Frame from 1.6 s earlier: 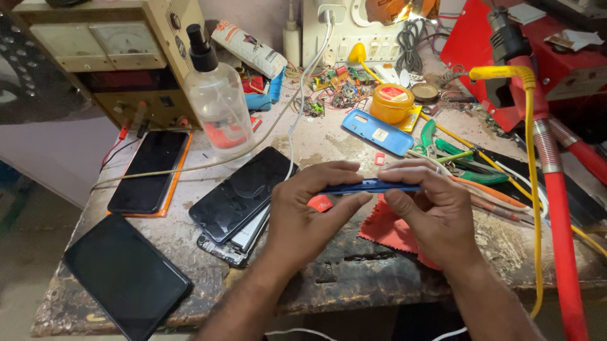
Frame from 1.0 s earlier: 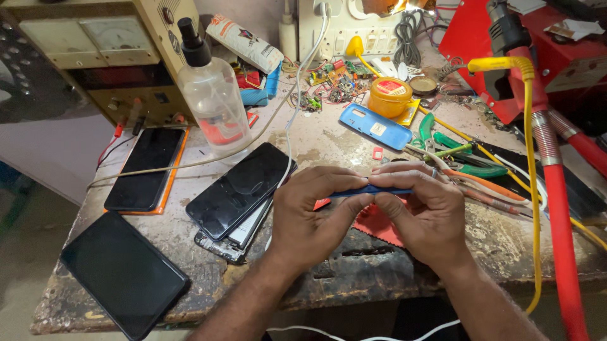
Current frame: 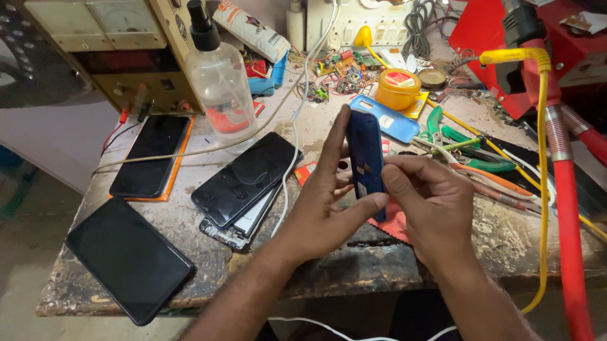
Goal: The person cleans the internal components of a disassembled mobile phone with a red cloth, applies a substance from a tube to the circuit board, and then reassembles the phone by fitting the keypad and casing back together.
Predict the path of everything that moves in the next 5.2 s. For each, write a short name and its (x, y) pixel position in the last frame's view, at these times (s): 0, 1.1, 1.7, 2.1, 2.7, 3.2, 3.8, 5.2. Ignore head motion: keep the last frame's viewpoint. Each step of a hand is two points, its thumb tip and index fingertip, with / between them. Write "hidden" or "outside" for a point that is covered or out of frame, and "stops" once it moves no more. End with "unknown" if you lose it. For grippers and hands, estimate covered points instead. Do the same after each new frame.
dark blue keypad phone body: (367, 163) (363, 178) (364, 185) (371, 165) (377, 190) (380, 189) (386, 181) (377, 180)
left hand: (377, 201)/(335, 115) (370, 200)/(345, 122) (362, 209)/(346, 124) (375, 202)/(371, 141) (382, 205)/(381, 176) (378, 199)/(377, 179) (378, 196)/(369, 176) (348, 160)/(366, 160)
right hand: (388, 172)/(387, 159) (380, 212)/(371, 164) (377, 216)/(373, 165) (370, 195)/(389, 143) (397, 198)/(398, 167) (390, 198)/(393, 177) (407, 194)/(410, 172) (390, 185)/(384, 166)

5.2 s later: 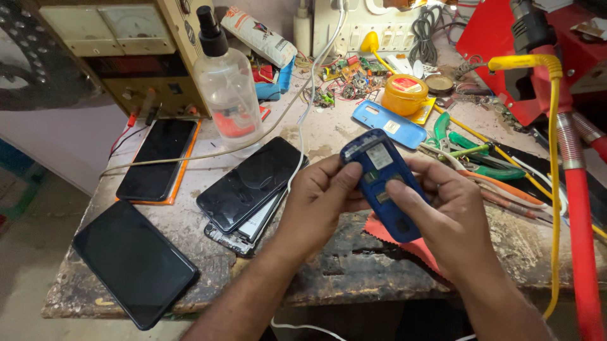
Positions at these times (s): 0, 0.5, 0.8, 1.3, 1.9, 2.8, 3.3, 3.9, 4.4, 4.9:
dark blue keypad phone body: (383, 186) (393, 178) (378, 196) (364, 202) (372, 198) (369, 179) (366, 181) (366, 185) (358, 180) (357, 180)
light blue front casing with keypad: hidden (388, 178) (371, 198) (358, 204) (363, 200) (378, 180) (372, 183) (372, 188) (364, 183) (363, 184)
left hand: (354, 165)/(372, 165) (385, 201)/(377, 155) (375, 189)/(361, 135) (350, 181)/(342, 146) (362, 174)/(352, 147) (363, 172)/(374, 139) (376, 186)/(368, 127) (374, 176)/(367, 132) (369, 166)/(361, 123) (368, 166)/(356, 125)
right hand: (396, 191)/(390, 172) (406, 174)/(388, 168) (401, 183)/(376, 180) (372, 213)/(356, 191) (383, 207)/(366, 190) (395, 179)/(380, 174) (388, 151)/(381, 128) (380, 172)/(383, 135) (365, 214)/(375, 126) (373, 220)/(371, 137)

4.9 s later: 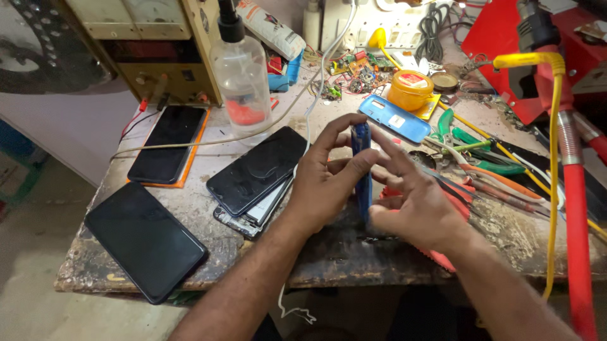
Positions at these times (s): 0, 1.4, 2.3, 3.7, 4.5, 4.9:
dark blue keypad phone body: (360, 172) (339, 172) (366, 185) (379, 180) (374, 180) (369, 178)
light blue front casing with keypad: (367, 175) (387, 177) hidden (388, 184) stops
left hand: (372, 158)/(361, 119) (332, 138)/(339, 137) (349, 148)/(352, 145) (366, 166)/(364, 154) (367, 165)/(363, 164) (364, 164)/(358, 159)
right hand: (374, 212)/(375, 131) (384, 185)/(390, 161) (363, 163)/(359, 156) (373, 156)/(368, 140) (384, 161)/(375, 156) (377, 154)/(373, 149)

